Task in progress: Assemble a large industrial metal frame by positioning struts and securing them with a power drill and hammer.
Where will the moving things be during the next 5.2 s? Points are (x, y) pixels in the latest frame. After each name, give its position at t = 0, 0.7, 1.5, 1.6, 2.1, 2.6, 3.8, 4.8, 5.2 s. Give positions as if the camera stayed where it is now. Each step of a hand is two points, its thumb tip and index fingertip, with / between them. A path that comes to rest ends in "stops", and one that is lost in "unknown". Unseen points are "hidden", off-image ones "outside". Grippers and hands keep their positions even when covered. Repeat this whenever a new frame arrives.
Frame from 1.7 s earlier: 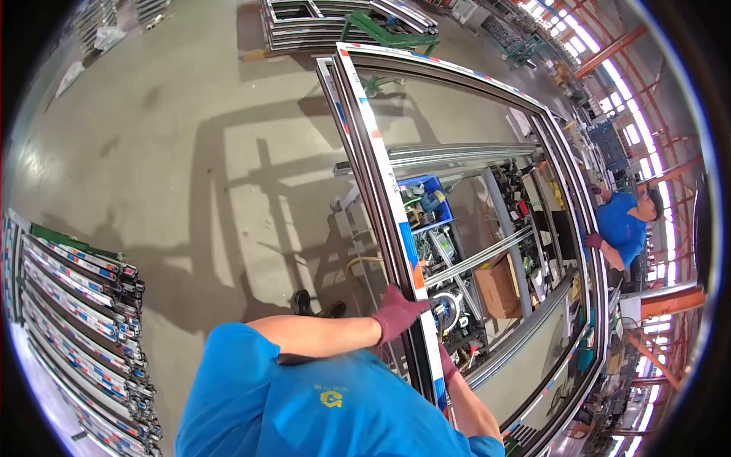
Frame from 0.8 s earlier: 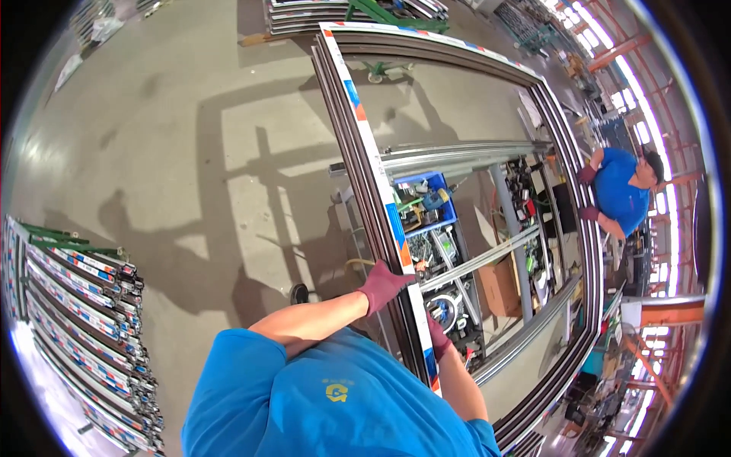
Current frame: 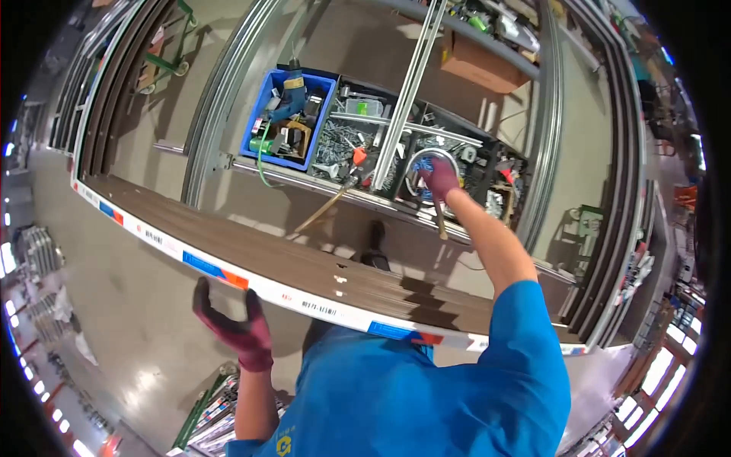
short white spacer profile: (445, 134) (423, 147) (447, 324) (456, 326) (521, 329) (549, 331) (535, 334) stops
wooden-handled hammer: (437, 209) (437, 209) (437, 209) (437, 209) (437, 209) (437, 209) (410, 190) (468, 218) (488, 247)
small white metal profile block: hidden hidden hidden hidden hidden hidden (405, 176) (462, 171) (463, 244)
left hand: (240, 293)/(205, 281) (297, 279)/(284, 254) (346, 293)/(349, 271) (352, 292)/(351, 277) (453, 307)/(443, 298) (471, 322)/(481, 306) (381, 313)/(378, 294) (396, 303)/(384, 278) (472, 255)/(456, 229)
right hand: (418, 171)/(428, 165) (463, 173)/(464, 164) (470, 332)/(478, 313) (476, 332)/(485, 313) (516, 327)/(519, 309) (513, 339)/(534, 316) (399, 192)/(421, 169) (457, 185)/(462, 168) (470, 277)/(500, 237)

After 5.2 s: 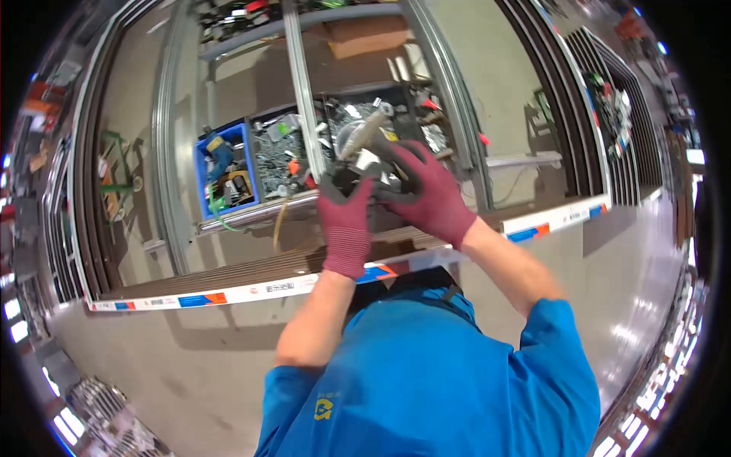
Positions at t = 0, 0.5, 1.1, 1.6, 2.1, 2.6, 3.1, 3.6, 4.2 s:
wooden-handled hammer: (394, 160) (544, 179) (524, 176) (509, 206) (504, 193) (505, 189) (495, 170) (482, 176) (469, 186)
small white metal profile block: (360, 169) (471, 222) (482, 225) (479, 233) (478, 232) (476, 235) (477, 232) (472, 228) (452, 226)
left hand: (373, 173)/(352, 162) (473, 226)/(463, 206) (494, 243)/(474, 212) (493, 247)/(462, 217) (492, 251)/(456, 215) (490, 252)/(449, 217) (490, 251)/(450, 213) (490, 243)/(461, 217) (462, 236)/(447, 210)
right hand: (390, 194)/(382, 142) (546, 166)/(529, 142) (538, 182)/(530, 188) (529, 202)/(519, 200) (525, 190)/(519, 195) (522, 188)/(521, 191) (518, 197)/(511, 199) (505, 179)/(500, 184) (496, 207)/(495, 195)

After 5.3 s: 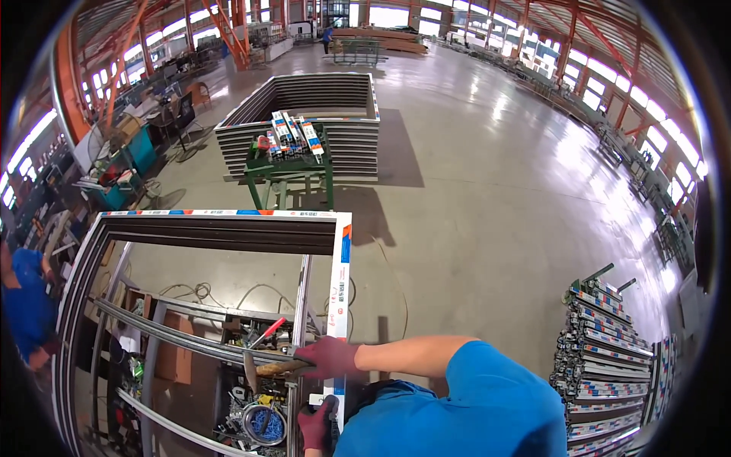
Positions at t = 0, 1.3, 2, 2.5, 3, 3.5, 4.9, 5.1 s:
large rectangular metal window frame: (326, 440) (326, 440) (326, 440) (326, 440) (326, 440) (326, 440) (319, 391) (327, 363)
wooden-handled hammer: (283, 367) (282, 365) (270, 412) (264, 397) (254, 415) (262, 413) stops
small white metal profile block: (319, 402) (316, 401) (273, 427) (277, 400) (268, 420) (275, 427) hidden hidden
blue power drill: outside outside outside outside outside outside (236, 429) (241, 404)
left hand: (332, 400)/(329, 400) (327, 399)/(301, 397) (299, 425)/(259, 422) outside outside outside (312, 425)/(289, 435) (337, 383)/(306, 395)
right hand: (304, 377)/(301, 359) (302, 373)/(300, 356) (287, 434)/(279, 411) (283, 403)/(276, 387) (269, 417)/(258, 410) (276, 402)/(259, 400) (296, 420)/(277, 421) (305, 370)/(287, 383)

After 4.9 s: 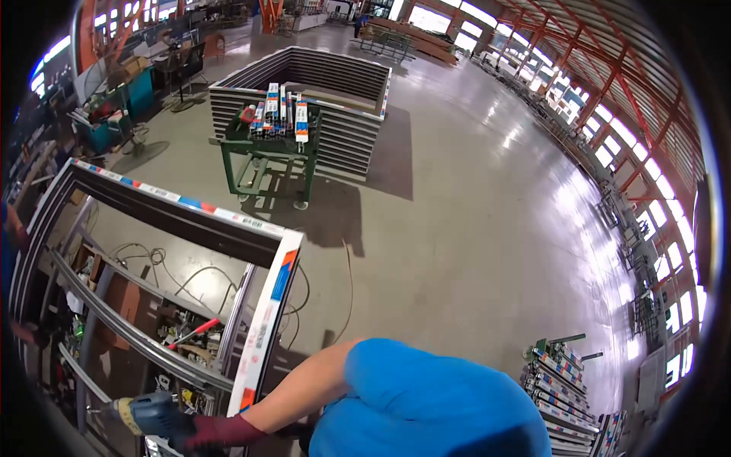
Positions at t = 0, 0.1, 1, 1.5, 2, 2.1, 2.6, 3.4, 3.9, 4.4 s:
large rectangular metal window frame: (234, 411) (249, 387) outside outside outside outside outside stops
blue power drill: (154, 416) (160, 396) (156, 319) (214, 374) (240, 383) (242, 387) (248, 387) (248, 393) (254, 398) (235, 385)
left hand: outside (239, 432)/(206, 433) outside outside outside outside outside stops
right hand: (192, 455)/(177, 444) (198, 422)/(185, 419) (142, 298)/(146, 318) (150, 365)/(160, 378) (164, 373)/(170, 392) (164, 374)/(170, 393) (165, 383)/(168, 401) (164, 388)/(180, 402) (182, 396)/(189, 417) (153, 372)/(167, 384)

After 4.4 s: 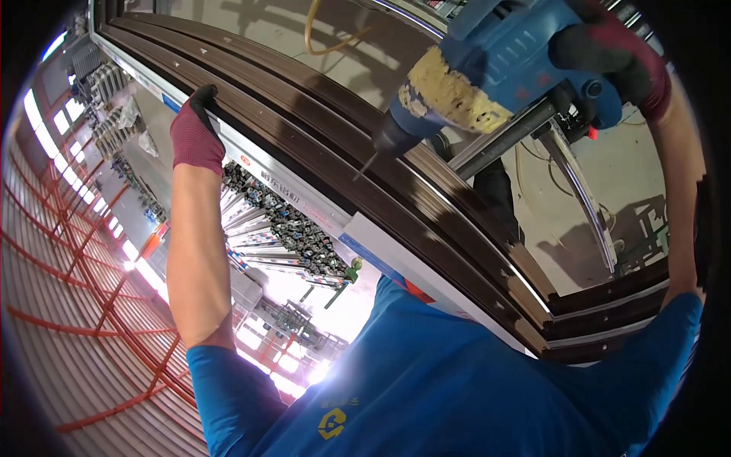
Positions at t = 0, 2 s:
blue power drill: (485, 71) (461, 109)
right hand: (578, 54)/(522, 19) (644, 111)/(626, 102)

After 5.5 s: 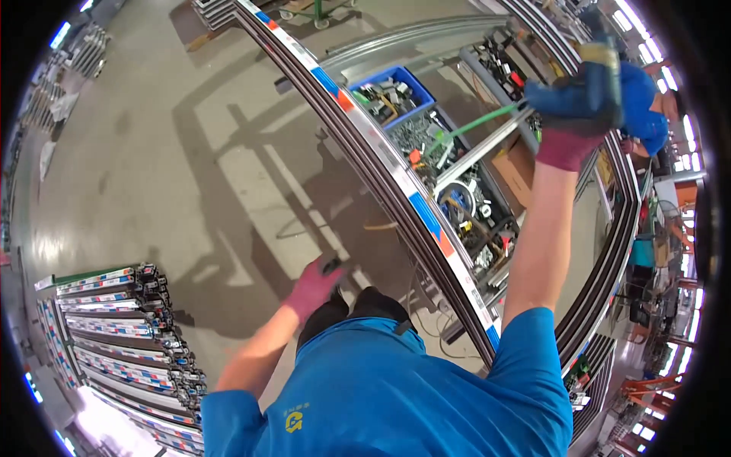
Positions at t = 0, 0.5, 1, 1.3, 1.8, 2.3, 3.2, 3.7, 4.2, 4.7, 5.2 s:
blue power drill: (588, 86) (389, 106) (416, 102) hidden hidden hidden hidden hidden hidden hidden hidden
long metal strut with printed film: hidden hidden hidden hidden (89, 327) (84, 316) (78, 337) (77, 372) (103, 384) (165, 412) (218, 418)
left hand: (335, 271)/(328, 256) (257, 353)/(258, 361) (273, 339)/(283, 352) (281, 335)/(291, 344) (228, 366)/(234, 363) (295, 350)/(278, 347) (143, 333)/(150, 346) (97, 362)/(111, 386) (131, 401)/(143, 403) (202, 409)/(220, 407) (192, 359)/(201, 369)
right hand: (603, 91)/(580, 67) (401, 99)/(388, 98) (413, 106)/(414, 104) (371, 4)/outside (132, 270)/(136, 260) (131, 298)/(125, 287) (115, 326)/(118, 326) (96, 368)/(103, 374) (97, 359)/(92, 367) (140, 383)/(144, 377) (232, 400)/(245, 407)

